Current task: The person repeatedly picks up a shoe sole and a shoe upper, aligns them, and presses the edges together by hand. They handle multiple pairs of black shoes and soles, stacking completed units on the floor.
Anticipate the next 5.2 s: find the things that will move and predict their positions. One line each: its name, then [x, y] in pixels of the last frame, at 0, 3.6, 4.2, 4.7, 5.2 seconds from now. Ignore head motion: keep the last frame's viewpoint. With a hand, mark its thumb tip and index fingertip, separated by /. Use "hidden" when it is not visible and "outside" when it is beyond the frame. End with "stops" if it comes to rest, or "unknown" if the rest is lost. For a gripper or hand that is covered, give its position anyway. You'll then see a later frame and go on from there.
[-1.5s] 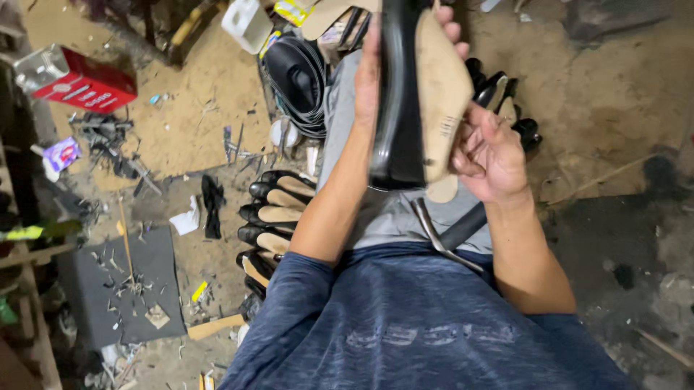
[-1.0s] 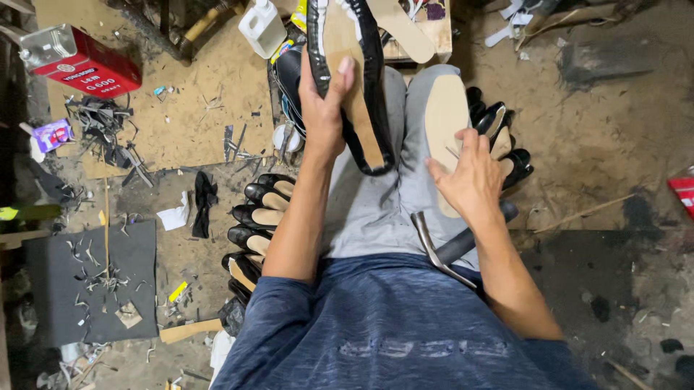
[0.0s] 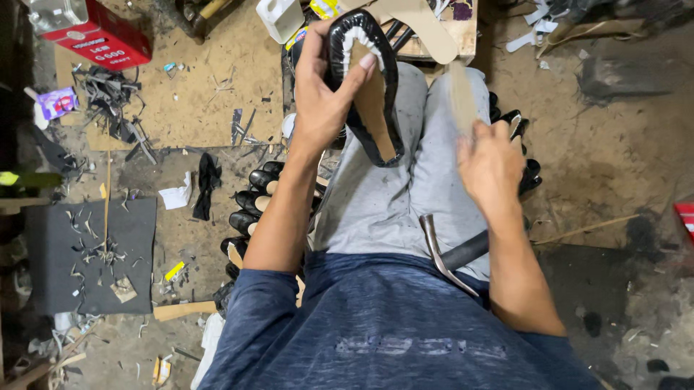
glossy black shoe on a last: [365, 87] [351, 81] [361, 75] [400, 142] [398, 163]
beige flat sole: [463, 103] [341, 91] [344, 84] [421, 147] [421, 147]
left hand: [370, 61]/[350, 27] [287, 28]/[287, 25] [293, 18]/[291, 9] [436, 94]/[438, 69] [445, 96]/[439, 74]
right hand: [463, 137]/[480, 123] [375, 153]/[383, 136] [381, 158]/[387, 146] [401, 209]/[427, 146] [403, 206]/[432, 134]

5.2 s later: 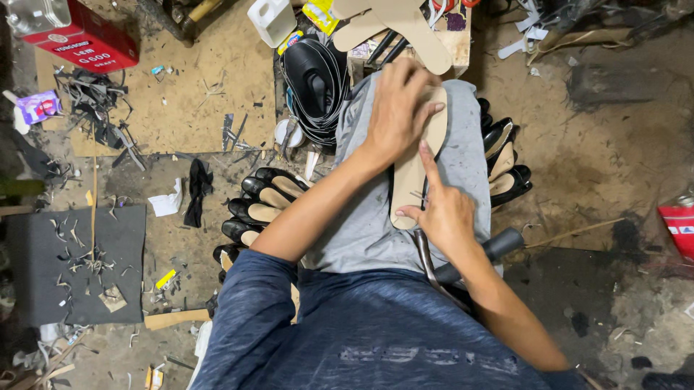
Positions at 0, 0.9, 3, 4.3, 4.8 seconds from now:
glossy black shoe on a last: [394, 173] [396, 143] [400, 142] [393, 120] [393, 119]
beige flat sole: [416, 157] [413, 137] [418, 145] stops
thin marking pen: [419, 196] hidden hidden [432, 70] hidden
left hand: [440, 107]/[434, 86] [438, 139]/[431, 108] [437, 132]/[439, 112] [419, 135]/[429, 112] [419, 133]/[430, 111]
right hand: [398, 215]/[427, 145] [487, 101]/[477, 115] unknown

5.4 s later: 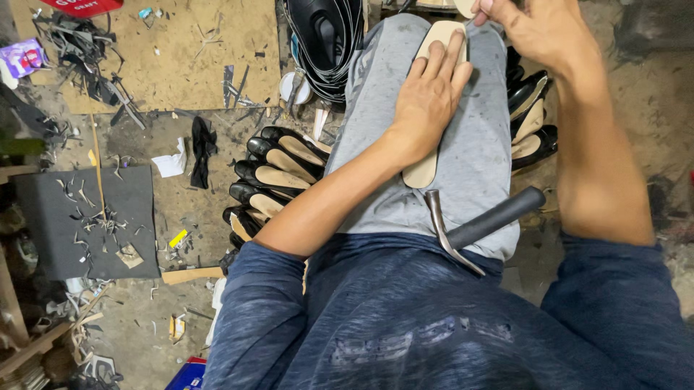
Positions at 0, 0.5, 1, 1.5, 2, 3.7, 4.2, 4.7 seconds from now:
glossy black shoe on a last: [412, 76] hidden hidden hidden hidden hidden hidden [419, 113]
beige flat sole: [434, 105] [431, 99] [430, 124] [438, 127] [437, 129] hidden hidden [434, 107]
thin marking pen: hidden [468, 89] [442, 167] [435, 189] hidden [416, 196] [484, 156] [592, 92]
left hand: [444, 91]/[461, 62] [446, 88]/[457, 59] [434, 108]/[461, 60] [434, 127]/[469, 64] [434, 122]/[466, 62] unknown
right hand: outside/[485, 9] [481, 87]/[477, 88] [450, 176]/[443, 172] [440, 203]/[432, 195] [431, 203]/[427, 198] [424, 215]/[414, 202] [448, 194]/[445, 194] [533, 93]/[520, 93]

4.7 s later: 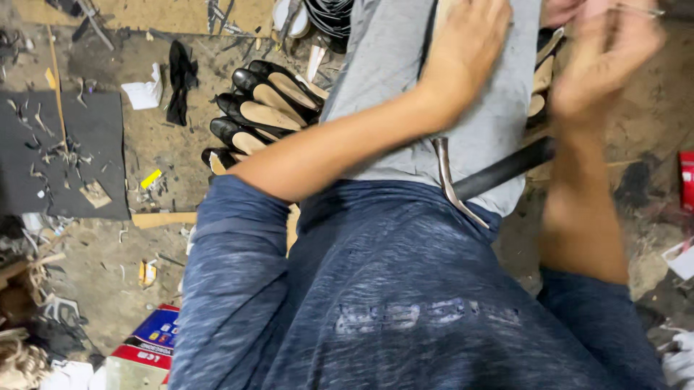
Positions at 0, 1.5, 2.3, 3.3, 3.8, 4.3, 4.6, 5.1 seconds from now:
glossy black shoe on a last: [427, 49] [457, 50] outside [261, 95] [266, 119] [265, 94] [263, 85] [263, 85]
beige flat sole: [445, 43] [510, 37] [502, 49] [508, 48] [513, 46] [468, 41] [464, 46] [464, 46]
glossy black shoe on a last: hidden hidden hidden hidden hidden [548, 68] [548, 68] [530, 66]
thin marking pen: [635, 10] hidden [519, 85] [528, 77] [507, 72] [484, 67] [610, 49] hidden
left hand: [479, 44]/[486, 9] outside outside [249, 61]/[254, 65] [257, 101]/[222, 118] [257, 77]/[222, 65] outside outside
right hand: [569, 10]/[552, 12] [495, 69]/[535, 24] [505, 77]/[531, 48] [512, 76]/[532, 53] [512, 79]/[533, 53] [473, 71]/[498, 41] [591, 50]/[603, 44] [481, 67]/[525, 72]

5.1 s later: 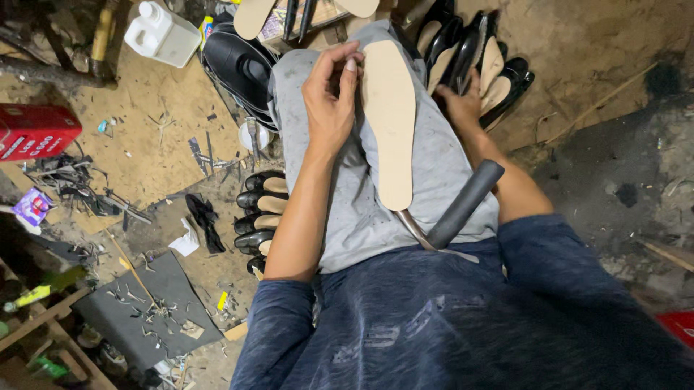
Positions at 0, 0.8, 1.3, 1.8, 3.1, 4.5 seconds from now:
beige flat sole: [390, 121] [390, 121] [390, 121] [390, 121] [415, 116] [349, 160]
glossy black shoe on a last: [477, 60] [425, 96] [540, 94] [519, 128] stops
glossy black shoe on a last: [502, 93] [502, 93] [502, 93] [502, 93] [295, 94] [329, 83]
left hand: [351, 62]/[355, 45] [327, 84]/[331, 46] [303, 89]/[302, 71] [320, 88]/[321, 73] [289, 119]/[260, 94] [310, 126]/[287, 97]
right hand: [434, 79]/[479, 57] [455, 127]/[477, 45] [536, 93]/[534, 96] [497, 92]/[513, 79] [416, 112]/[455, 63] [380, 145]/[384, 147]

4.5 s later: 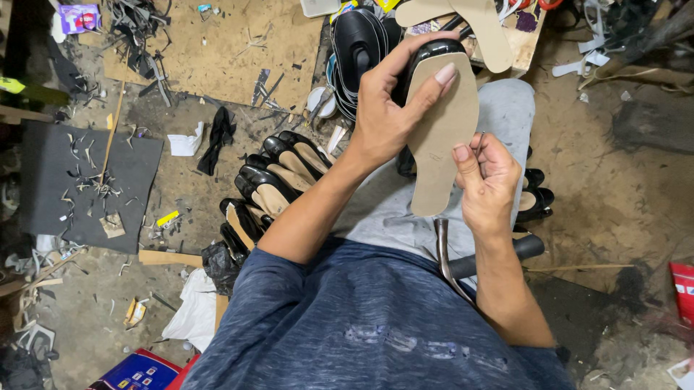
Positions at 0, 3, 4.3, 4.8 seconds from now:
beige flat sole: [442, 130] [400, 93] [458, 149] [462, 133]
glossy black shoe on a last: [423, 97] [368, 101] hidden [436, 144]
thin marking pen: hidden hidden [444, 183] [588, 120]
left hand: [448, 77]/[448, 46] [364, 20]/[364, 22] [446, 144]/[476, 101] [475, 143]/[491, 107]
right hand: [458, 145]/[457, 152] [414, 164]/[420, 153] [419, 203]/[465, 142] [575, 114]/[550, 127]

